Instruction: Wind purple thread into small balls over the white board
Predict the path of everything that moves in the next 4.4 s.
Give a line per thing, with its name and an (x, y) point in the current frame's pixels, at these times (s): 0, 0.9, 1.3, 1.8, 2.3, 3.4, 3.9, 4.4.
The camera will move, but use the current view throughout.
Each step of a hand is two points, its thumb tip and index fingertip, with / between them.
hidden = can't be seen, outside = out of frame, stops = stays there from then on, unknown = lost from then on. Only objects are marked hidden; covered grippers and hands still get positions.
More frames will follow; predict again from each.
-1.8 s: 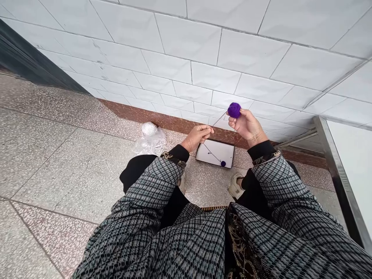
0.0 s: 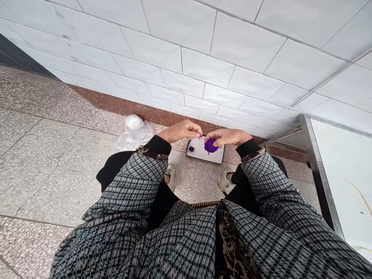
large purple yarn ball: (211, 145) (210, 132) (215, 112) (216, 111) (215, 119) (222, 107) (239, 89) (249, 98)
small purple yarn ball: (191, 149) (191, 145) (195, 143) (201, 140) (205, 154) (210, 156) (218, 155) (222, 155)
left hand: (200, 136)/(199, 139) (204, 130)/(203, 135) (206, 135)/(203, 140) (205, 134)/(201, 138) (207, 139)/(204, 144) (211, 131)/(208, 136) (215, 124)/(209, 127) (215, 122)/(207, 124)
right hand: (213, 148)/(204, 146) (208, 135)/(207, 129) (213, 114)/(217, 110) (212, 117)/(215, 111) (211, 121)/(215, 115) (219, 106)/(223, 104) (233, 95)/(236, 92) (252, 100)/(242, 94)

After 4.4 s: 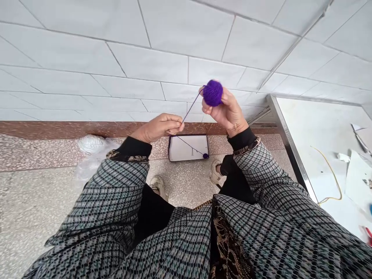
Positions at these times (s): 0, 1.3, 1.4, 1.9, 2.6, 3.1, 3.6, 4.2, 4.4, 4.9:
large purple yarn ball: (213, 93) (199, 101) (206, 93) (192, 130) (202, 110) (197, 112) (194, 118) (197, 113) (190, 131) (189, 136)
small purple yarn ball: (206, 156) (206, 156) (206, 156) (206, 156) (190, 160) (181, 154) (174, 159) (173, 149) (173, 145) (176, 144)
left hand: (184, 126)/(177, 130) (192, 124)/(190, 129) (191, 121)/(190, 124) (184, 123)/(182, 129) (186, 123)/(181, 128) (191, 130)/(188, 135) (192, 132)/(189, 138) (192, 134)/(187, 139) (185, 122)/(181, 127) (183, 123)/(180, 128)
right hand: (216, 97)/(205, 88) (198, 97)/(201, 97) (206, 91)/(206, 91) (194, 132)/(189, 124) (204, 115)/(197, 105) (195, 117)/(199, 109) (192, 122)/(195, 115) (195, 119)/(199, 112) (194, 133)/(192, 122) (190, 138)/(184, 130)

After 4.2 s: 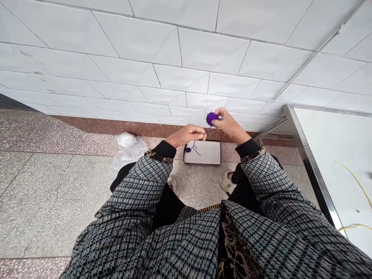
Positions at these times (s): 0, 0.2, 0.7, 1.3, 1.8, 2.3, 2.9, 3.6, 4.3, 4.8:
large purple yarn ball: (212, 119) (205, 135) (203, 140) (220, 109) (244, 95) (308, 78) (208, 111) (212, 114) (215, 126) (207, 131)
small purple yarn ball: (188, 150) (189, 146) (191, 146) (188, 153) (189, 160) (190, 158) (187, 158) (198, 162) (198, 159) (197, 158)
left hand: (206, 137)/(202, 142) (201, 126)/(197, 131) (199, 127)/(196, 132) (206, 130)/(206, 134) (197, 124)/(200, 132) (186, 133)/(183, 135) (204, 123)/(206, 127) (207, 132)/(207, 136) (203, 131)/(198, 137) (205, 135)/(201, 141)
right hand: (210, 125)/(214, 119) (208, 136)/(207, 127) (205, 141)/(200, 134) (217, 109)/(222, 106) (247, 97)/(240, 91) (316, 79)/(303, 76) (204, 109)/(208, 107) (210, 110)/(217, 108) (212, 129)/(216, 120) (204, 133)/(206, 122)

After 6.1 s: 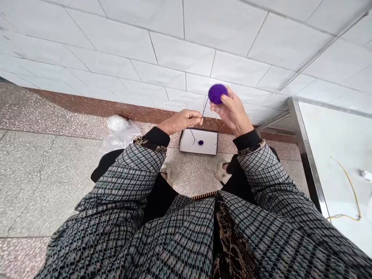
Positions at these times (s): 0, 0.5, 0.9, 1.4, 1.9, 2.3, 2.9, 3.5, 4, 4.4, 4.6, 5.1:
large purple yarn ball: (217, 95) (218, 93) (203, 135) (250, 77) (205, 141) (203, 125) (202, 145) (224, 95) (225, 96) (205, 139) (221, 120) (210, 104)
small purple yarn ball: (201, 143) (201, 134) (203, 138) (204, 142) (205, 155) (207, 154) (208, 149) (209, 143) (206, 146) (198, 148) (194, 150) (190, 152)
left hand: (203, 122)/(199, 126) (198, 118)/(194, 123) (199, 125)/(196, 129) (199, 124)/(197, 129) (190, 119)/(186, 126) (199, 134)/(195, 139) (199, 134)/(193, 138) (201, 122)/(194, 125) (198, 122)/(191, 129) (200, 130)/(196, 133) (195, 121)/(191, 122) (205, 137)/(200, 140)
right hand: (210, 99)/(211, 93) (218, 95)/(214, 91) (203, 138)/(200, 130) (249, 81)/(238, 81) (205, 139)/(203, 124) (200, 129)/(202, 118) (199, 139)/(201, 128) (222, 91)/(216, 90) (224, 102)/(214, 99) (205, 142)/(200, 132) (226, 123)/(209, 115) (206, 109)/(210, 102)

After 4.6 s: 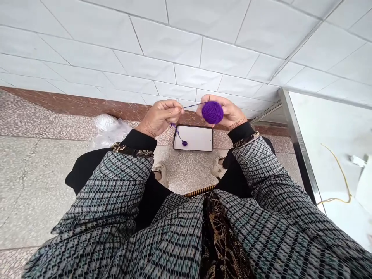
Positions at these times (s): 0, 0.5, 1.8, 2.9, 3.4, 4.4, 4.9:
large purple yarn ball: (212, 112) (201, 99) (199, 98) hidden (211, 88) (195, 113) (207, 86)
small purple yarn ball: (184, 143) (181, 147) (189, 141) (207, 151) stops
left hand: (185, 115)/(182, 117) (197, 132)/(193, 136) (191, 126)/(189, 130) (189, 125)/(184, 129) (191, 126)/(187, 129) (191, 133)/(188, 135) (191, 125)/(189, 128)
right hand: (216, 115)/(200, 109) (197, 104)/(201, 96) (195, 102)/(201, 95) unknown

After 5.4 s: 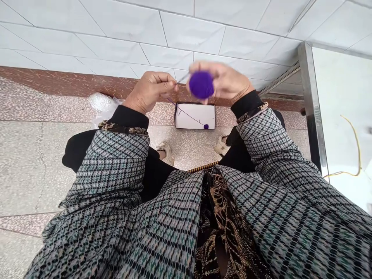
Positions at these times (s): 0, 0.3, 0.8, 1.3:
large purple yarn ball: (201, 84) (216, 29) (225, 46) (254, 20)
left hand: (179, 86)/(176, 90) (182, 82)/(181, 88) (157, 77)/(155, 79) (141, 85)/(141, 84)
right hand: (201, 87)/(191, 74) (210, 27)/(207, 30) (228, 39)/(226, 39) outside/(244, 24)

